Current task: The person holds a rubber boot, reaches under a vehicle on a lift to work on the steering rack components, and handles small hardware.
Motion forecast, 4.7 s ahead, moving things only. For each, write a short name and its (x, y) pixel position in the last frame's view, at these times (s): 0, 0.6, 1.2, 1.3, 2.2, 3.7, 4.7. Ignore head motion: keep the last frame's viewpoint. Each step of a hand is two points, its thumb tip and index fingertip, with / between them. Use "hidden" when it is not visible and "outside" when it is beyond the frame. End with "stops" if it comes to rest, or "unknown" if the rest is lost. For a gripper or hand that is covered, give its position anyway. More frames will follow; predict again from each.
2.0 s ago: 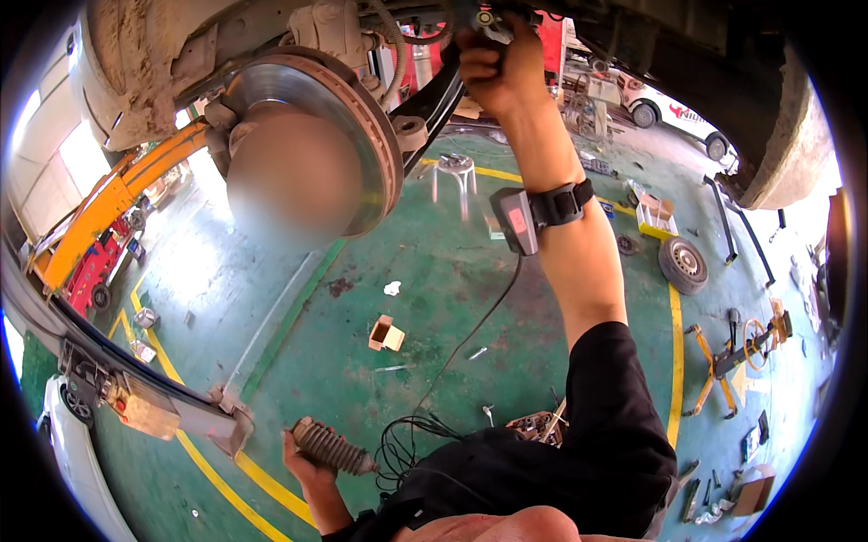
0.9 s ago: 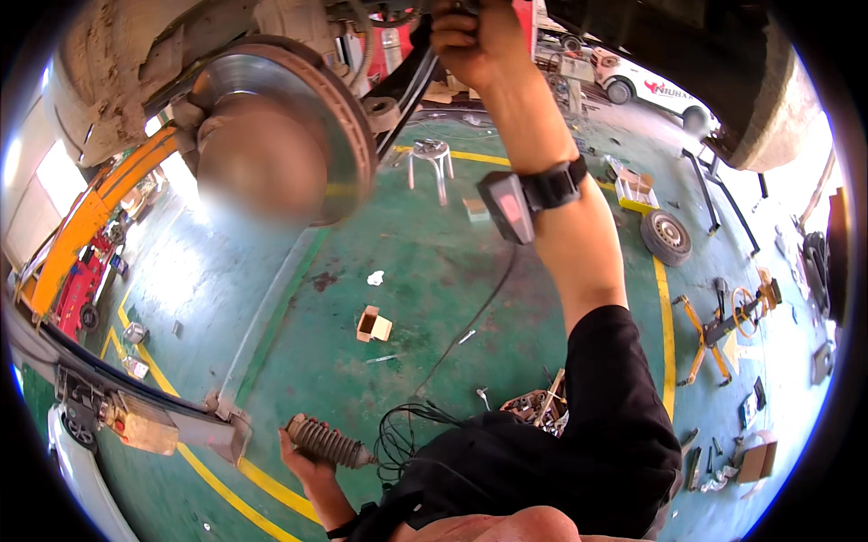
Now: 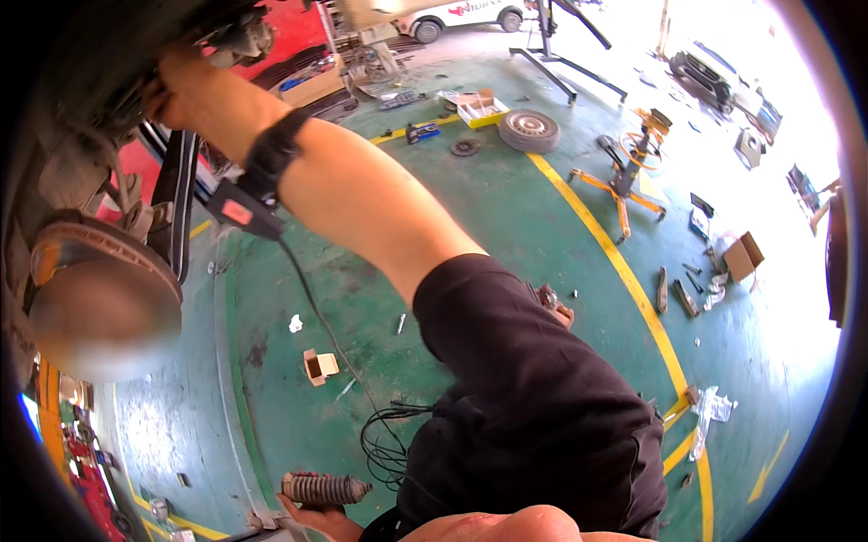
ribbed rubber steering boot: (323, 489) (320, 466) (336, 437) (341, 434) (338, 430) (342, 420) (193, 226)
small metal hardware (nut and clip): hidden (340, 285) (510, 348) (517, 354) (522, 353) (546, 340) hidden
left hand: (275, 493)/(290, 476) (271, 461)/(288, 446) (291, 412)/(318, 407) (297, 405)/(324, 400) (297, 398)/(325, 394) (295, 388)/(327, 383) (155, 76)/(172, 91)
right hand: (155, 57)/(152, 67) (332, 277)/(332, 276) (509, 346)/(512, 340) (518, 347)/(520, 344) (536, 363)/(521, 338) (549, 333)/(537, 341) (197, 210)/(200, 271)

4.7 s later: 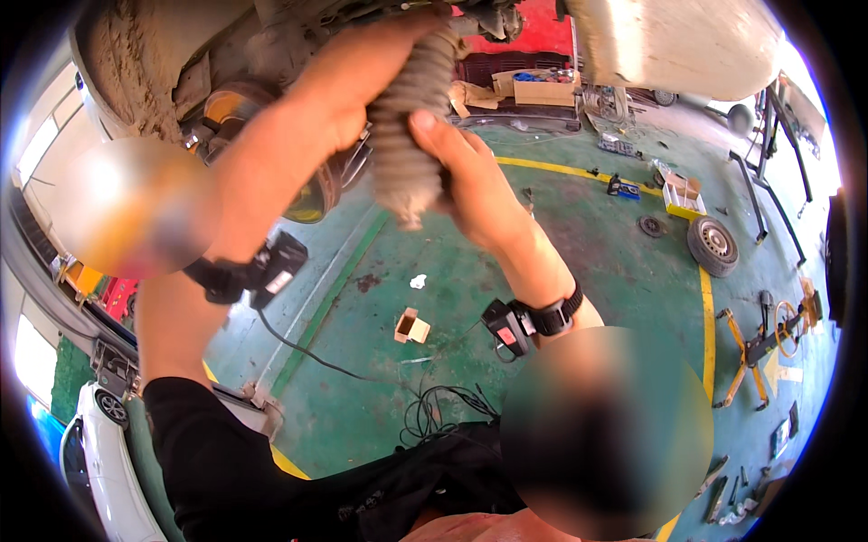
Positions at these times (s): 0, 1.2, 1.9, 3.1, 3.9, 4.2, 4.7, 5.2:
ribbed rubber steering boot: (410, 125) hidden (424, 4) (414, 3) (423, 1) outside outside hidden
small metal hardware (nut and clip): hidden hidden (489, 183) (505, 261) hidden hidden (510, 57) (503, 263)
left hand: (429, 11)/(436, 30) (415, 26)/outside outside/(382, 4) (408, 22)/outside (419, 24)/outside (411, 15)/outside (402, 16)/outside (412, 8)/outside
right hand: (423, 113)/(394, 158) outside/(403, 12) (498, 177)/(488, 189) (510, 253)/(503, 259) outside outside (499, 64)/(506, 59) (498, 256)/(497, 258)

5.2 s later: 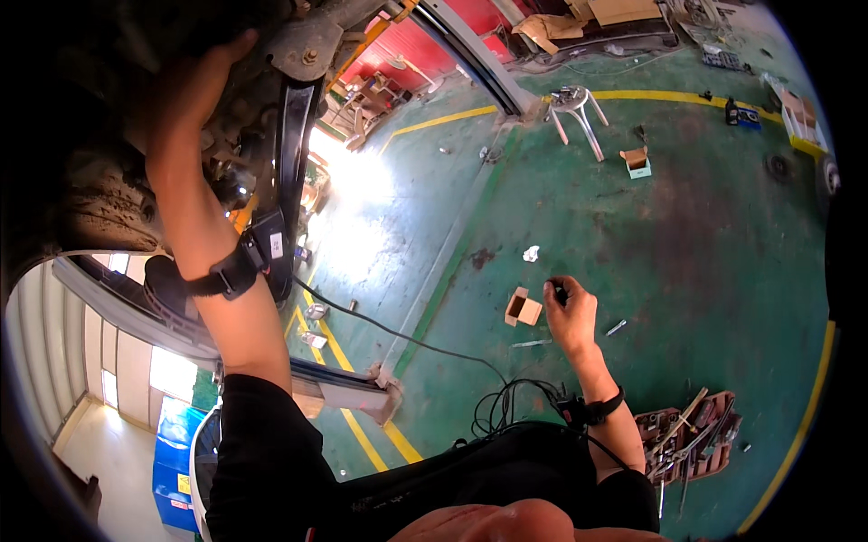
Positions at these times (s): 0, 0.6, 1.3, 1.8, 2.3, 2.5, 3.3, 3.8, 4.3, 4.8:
small metal hardware (nut and clip): (559, 291) (590, 341) (585, 353) (605, 361) (582, 348) (539, 381) (414, 348) (376, 388) (374, 389) (368, 378)
left hand: (254, 47)/(211, 44) outside/(281, 3) outside (283, 0)/(269, 1) (508, 230)/(496, 157) (533, 399)/(552, 367) (409, 362)/(410, 349) (388, 387)/(386, 381) (384, 385)/(383, 380) (380, 376)/(375, 370)
right hand: (550, 284)/(552, 283) (584, 334)/(586, 333) (579, 347)/(580, 348) (600, 357)/(600, 358) (594, 338)/(585, 333) (545, 356)/(525, 354) (436, 334)/(444, 338) (152, 202)/(142, 175) (193, 91)/(194, 75) (233, 80)/(221, 62)

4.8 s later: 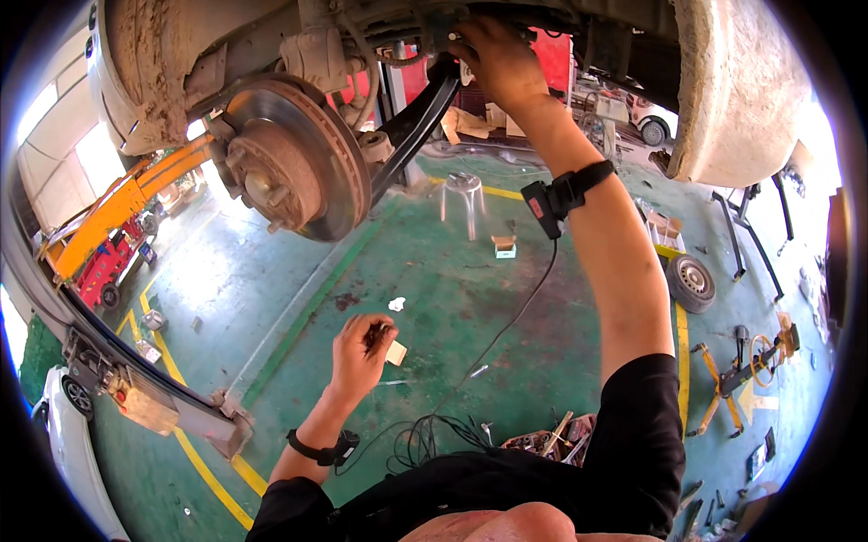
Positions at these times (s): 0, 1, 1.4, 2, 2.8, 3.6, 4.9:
small metal hardware (nut and clip): (376, 333) (571, 347) (578, 363) (589, 387) (593, 402) (593, 405) hidden
left hand: (392, 330)/(387, 324) (457, 45)/(450, 36) (425, 45)/(414, 33) (424, 46)/(409, 33) (437, 35)/(420, 22) (436, 42)/(427, 31) (295, 62)/(289, 48)
right hand: (460, 48)/(460, 30) (570, 341)/(568, 339) (574, 359)/(573, 356) (587, 384)/(586, 382) (592, 399)/(592, 396) (590, 402)/(591, 400) (492, 108)/(483, 72)

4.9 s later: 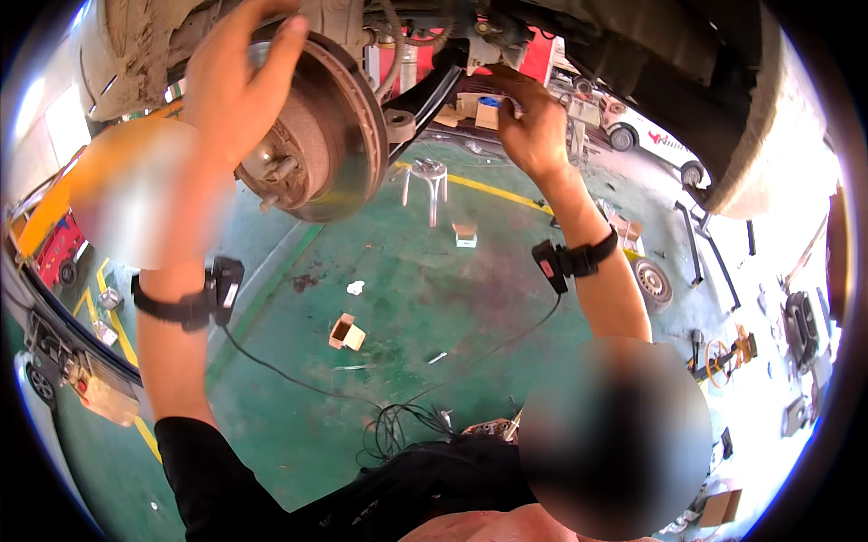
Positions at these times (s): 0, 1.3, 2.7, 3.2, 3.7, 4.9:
left hand: (301, 17)/(293, 1) (343, 40)/(325, 36) (333, 35)/(321, 34) (331, 38)/(319, 36) (330, 37)/(317, 33) (323, 36)/(312, 32)
right hand: (503, 102)/(500, 62) (537, 64)/(528, 24) (525, 38)/outside (523, 31)/(511, 8) (509, 56)/(509, 18) (498, 63)/(501, 19)

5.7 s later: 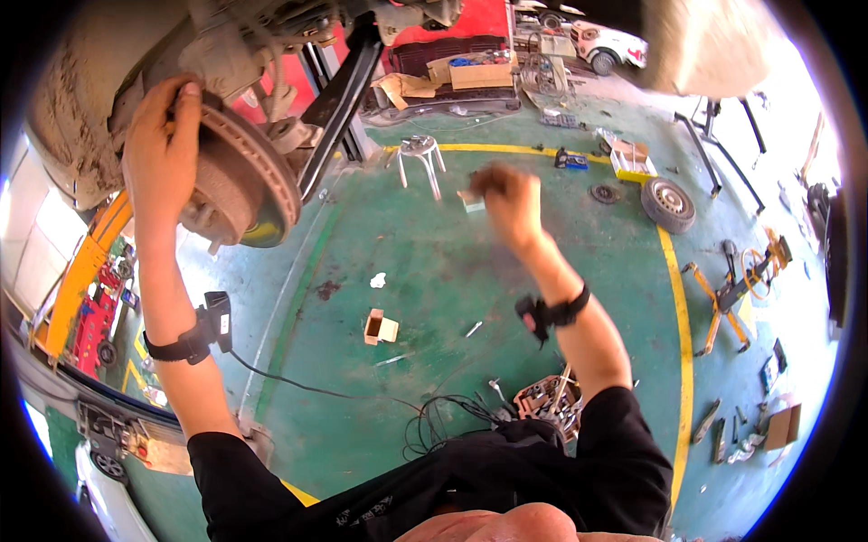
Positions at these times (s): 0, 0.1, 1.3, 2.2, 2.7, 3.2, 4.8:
left hand: (190, 88)/(191, 83) (187, 86)/(189, 81) (320, 4)/(299, 1) (370, 2)/outside outside (308, 19)/outside unknown
right hand: (491, 189)/(473, 187) (500, 236)/(484, 234) (550, 322)/(546, 313) (560, 334)/(558, 325) (560, 331)/(556, 322) (553, 328)/(548, 319) (587, 313)/(581, 304)

